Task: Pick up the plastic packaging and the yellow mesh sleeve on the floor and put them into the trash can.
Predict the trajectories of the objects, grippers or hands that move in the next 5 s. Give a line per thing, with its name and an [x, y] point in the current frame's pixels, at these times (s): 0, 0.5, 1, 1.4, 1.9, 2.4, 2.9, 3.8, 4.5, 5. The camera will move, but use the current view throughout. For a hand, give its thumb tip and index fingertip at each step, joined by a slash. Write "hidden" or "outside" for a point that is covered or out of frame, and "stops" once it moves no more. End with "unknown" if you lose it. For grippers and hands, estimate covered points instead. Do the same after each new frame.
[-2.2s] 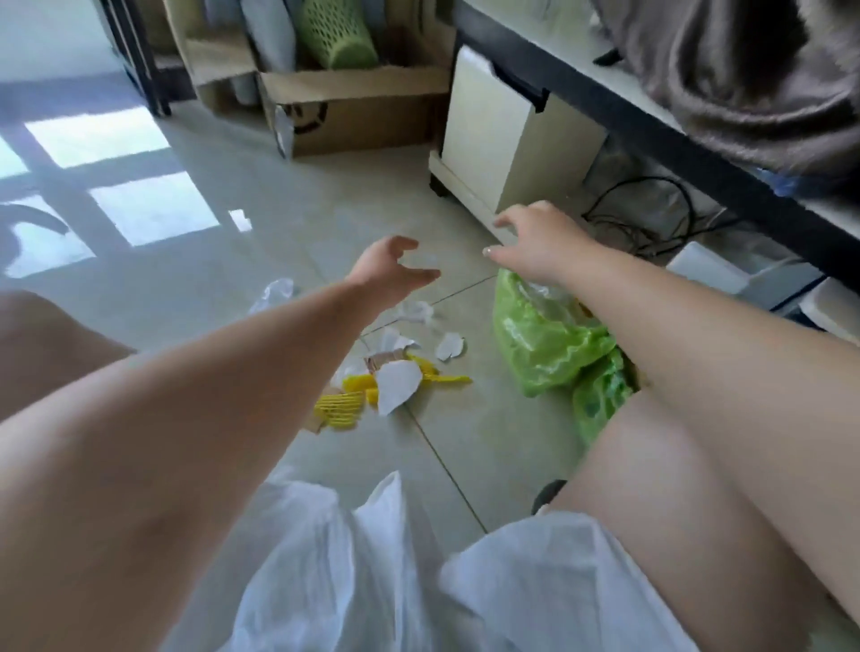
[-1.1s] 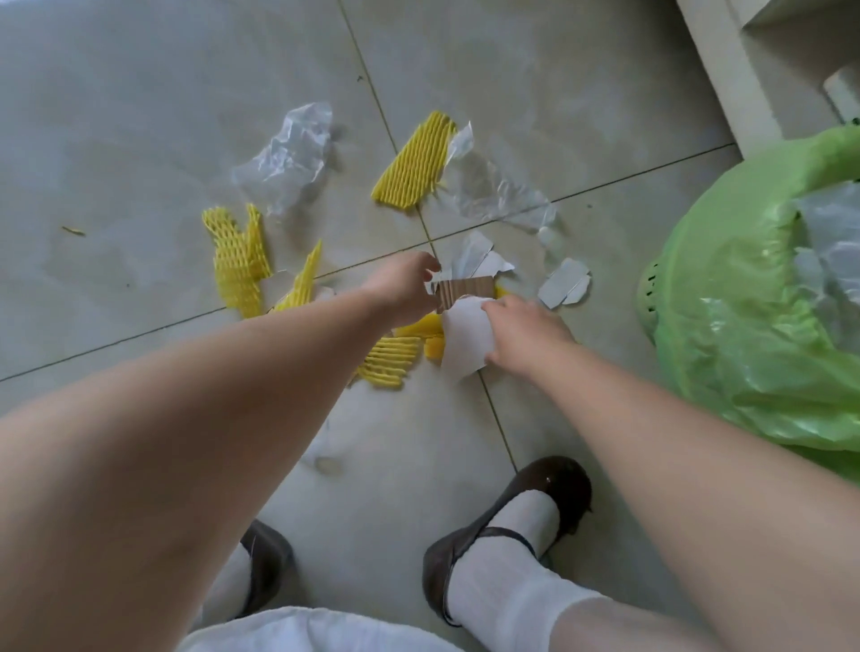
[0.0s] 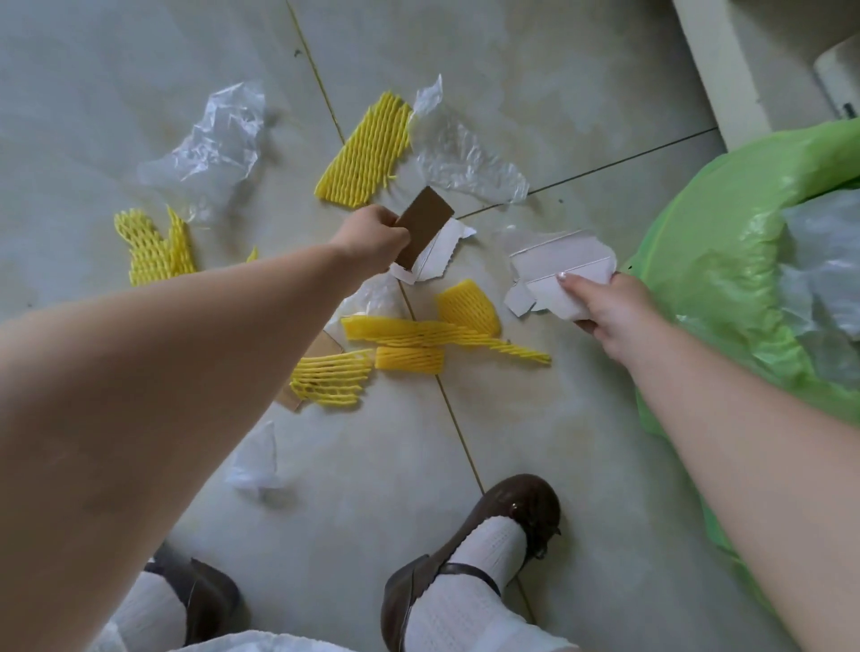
large white cardboard piece: [564, 269] [530, 275] [545, 269] [405, 303] [309, 288] [253, 309] [301, 235] [315, 295] [383, 351] hidden
brown corrugated cardboard strip: [422, 223] [459, 239] [382, 208] [224, 291] [307, 388] [300, 382] [260, 364] [70, 327] outside outside
folded white cardboard scrap: [443, 247] [454, 214] [411, 207] [263, 282] [332, 391] [326, 388] [292, 366] [141, 302] outside [220, 13]
small white cardboard scrap: [521, 298] [514, 305] [524, 305] [405, 347] hidden hidden hidden hidden hidden hidden
flat brown cardboard piece: [309, 366] [309, 366] [309, 366] [309, 366] [309, 366] [310, 354] [288, 391] hidden hidden outside
torn white cardboard flap: hidden hidden [264, 343] [264, 343] [264, 343] [265, 324] [265, 303] [226, 418] [253, 530] outside
pointed yellow mesh piece: [253, 255] [253, 255] [253, 255] [253, 255] [253, 255] [253, 255] [243, 271] [192, 337] [92, 347] hidden
left hand: [402, 234]/[408, 232] [451, 250]/[426, 232] [376, 226]/[375, 226] [233, 310]/[228, 307] [295, 394]/[296, 372] [285, 392]/[286, 377] [256, 384]/[260, 364] [139, 331]/[134, 325] [110, 280]/[39, 288] [125, 123]/[124, 74]
right hand: [552, 277]/[563, 277] [529, 278]/[561, 275] [533, 282]/[540, 270] [408, 316]/[410, 306] [303, 300]/[322, 289] [255, 318]/[278, 293] [306, 241]/[319, 212] [333, 308]/[336, 267] [428, 352]/[414, 322] outside

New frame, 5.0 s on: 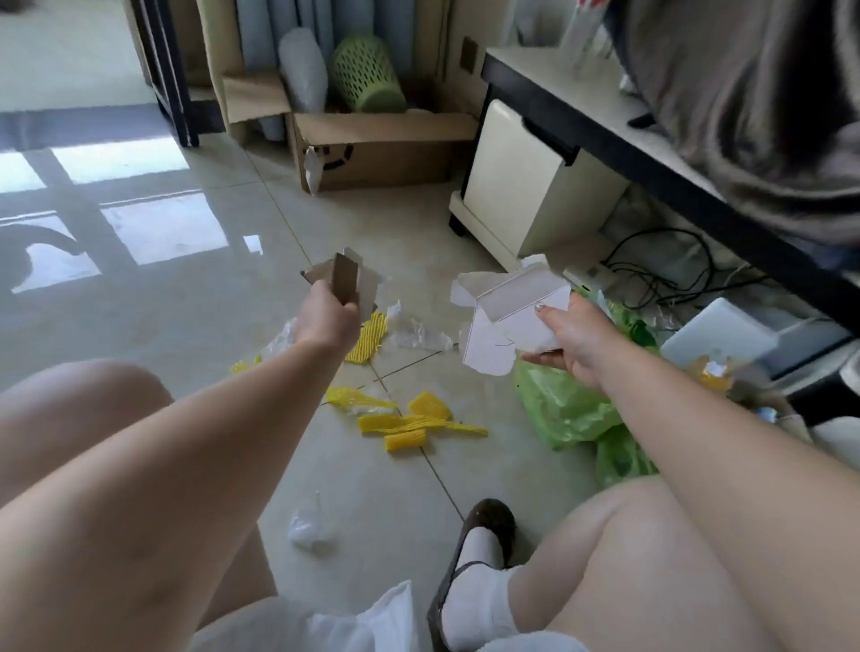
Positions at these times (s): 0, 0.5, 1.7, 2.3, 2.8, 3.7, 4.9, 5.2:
large white cardboard piece: [517, 300] [811, 336] [750, 410] [756, 412] [743, 416] hidden hidden hidden
brown corrugated cardboard strip: [344, 278] [603, 304] [737, 391] hidden hidden hidden hidden hidden
folded white cardboard scrap: [364, 280] [624, 326] hidden hidden hidden hidden hidden hidden
flat brown cardboard piece: [322, 273] [591, 288] hidden hidden hidden hidden hidden hidden
torn white cardboard flap: [488, 348] [790, 384] hidden hidden hidden hidden hidden hidden
long yellow foam strip: [419, 423] [419, 423] [419, 423] [419, 423] [419, 423] [419, 423] [397, 422] [375, 401]
small yellow mesh roll: [404, 440] [404, 440] [404, 440] [404, 440] [404, 440] [404, 440] [400, 441] [392, 414]
left hand: [346, 297]/[337, 293] [603, 323]/[591, 311] [755, 426]/[741, 409] [752, 406]/[735, 364] [723, 413]/[717, 388] [375, 320]/[370, 303] [313, 451]/[328, 450] [284, 409]/[289, 411]
right hand: [535, 306]/[531, 295] outside/[842, 332] [762, 427]/[757, 432] [749, 413]/[749, 399] [736, 429]/[749, 423] [431, 321]/[431, 283] [402, 431]/[405, 406] [389, 409]/[394, 402]

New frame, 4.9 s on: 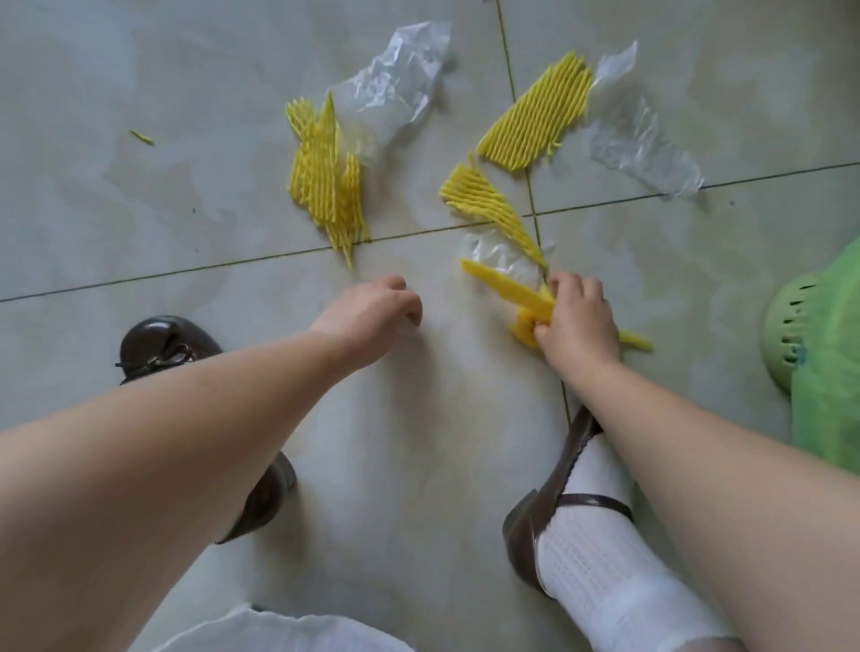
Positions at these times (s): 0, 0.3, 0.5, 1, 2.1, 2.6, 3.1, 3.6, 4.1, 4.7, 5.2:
wide yellow mesh sleeve: [537, 113] [537, 113] [537, 113] [537, 113] [537, 113] [537, 113] [537, 113] [537, 113] [537, 113] [537, 113] [521, 156]
forked yellow mesh sleeve: [324, 172] [324, 172] [324, 172] [346, 151] outside outside outside hidden hidden hidden hidden
fan-shaped yellow mesh piece: [486, 206] [486, 206] [486, 206] [471, 188] hidden hidden hidden hidden hidden hidden hidden
long yellow foam strip: [535, 301] [516, 264] [488, 234] [459, 254] hidden outside outside outside stops
small yellow mesh roll: [527, 328] [535, 290] [492, 250] hidden hidden hidden hidden hidden hidden hidden hidden
crumpled clear plastic bag: [392, 85] [392, 85] [392, 85] [392, 85] [392, 85] [392, 85] [392, 85] [392, 85] [392, 85] [498, 35] [486, 57]
clear plastic wrapper: [638, 132] [638, 132] [638, 132] [638, 132] [638, 132] [638, 132] [638, 132] [638, 132] [638, 132] [638, 132] [557, 112]
left hand: [393, 311]/[416, 312] [359, 231]/[367, 231] [327, 206]/[316, 206] [362, 200]/[346, 147] outside outside outside outside [488, 48]/outside [427, 79]/[467, 41] [472, 86]/[466, 86]
right hand: [539, 323]/[558, 279] [537, 292]/[549, 277] [501, 250]/[504, 236] [492, 252]/[479, 223] unknown

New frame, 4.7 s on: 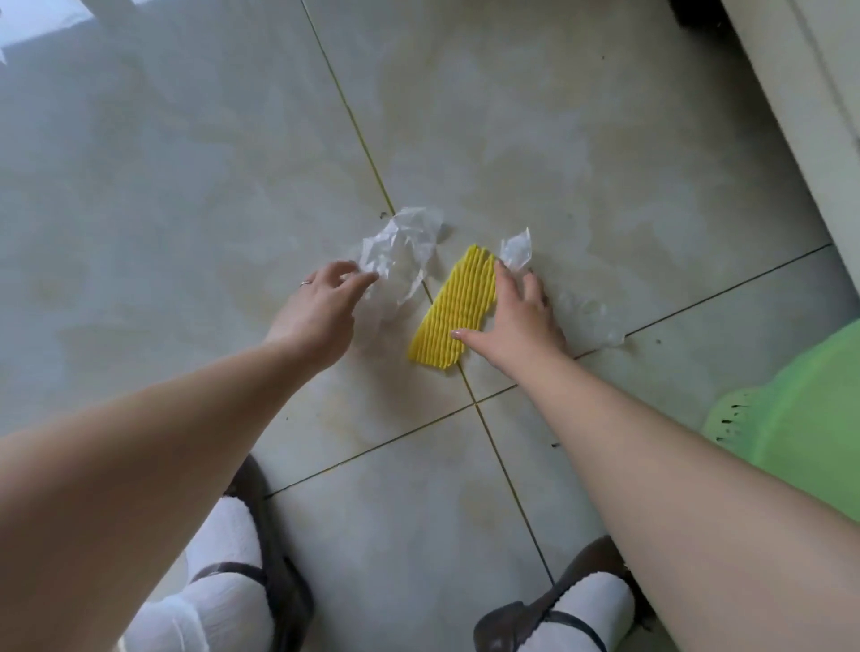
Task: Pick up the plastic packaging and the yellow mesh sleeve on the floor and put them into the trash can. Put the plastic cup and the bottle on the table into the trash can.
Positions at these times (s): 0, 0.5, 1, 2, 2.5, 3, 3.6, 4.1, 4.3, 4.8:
wide yellow mesh sleeve: [454, 308] [447, 355] outside outside outside outside outside hidden hidden hidden
crumpled clear plastic bag: [399, 251] [392, 274] [746, 324] hidden hidden hidden hidden hidden hidden hidden
clear plastic wrapper: [558, 298] [472, 299] outside outside outside hidden hidden hidden hidden hidden
left hand: [342, 309]/[372, 263] [385, 308]/[381, 302] [705, 363]/[680, 326] outside outside unknown
right hand: [452, 330]/[500, 257] [471, 340]/[459, 322] outside outside outside unknown

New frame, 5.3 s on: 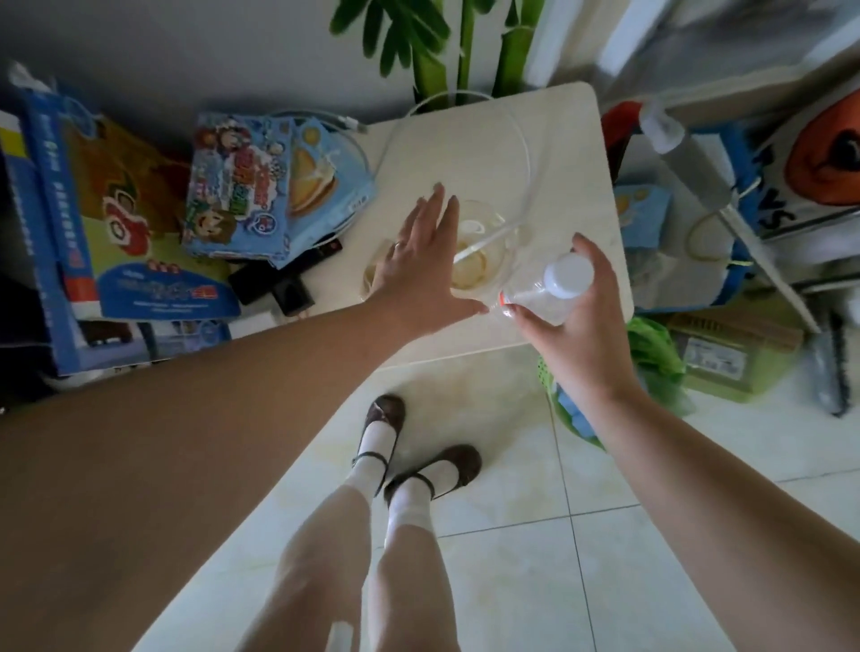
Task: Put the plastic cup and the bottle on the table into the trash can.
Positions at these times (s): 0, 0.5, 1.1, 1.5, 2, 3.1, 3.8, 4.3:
clear plastic cup with straw: [474, 247] [478, 239] [379, 452] outside outside outside outside outside
clear plastic bottle with red label: [542, 289] [586, 281] [573, 485] outside outside outside outside outside
left hand: [486, 306]/[447, 190] [496, 289]/[464, 168] [422, 549]/[311, 441] outside outside outside outside outside
right hand: [505, 302]/[577, 236] [553, 290]/[627, 231] [541, 573]/[584, 465] outside outside outside outside outside

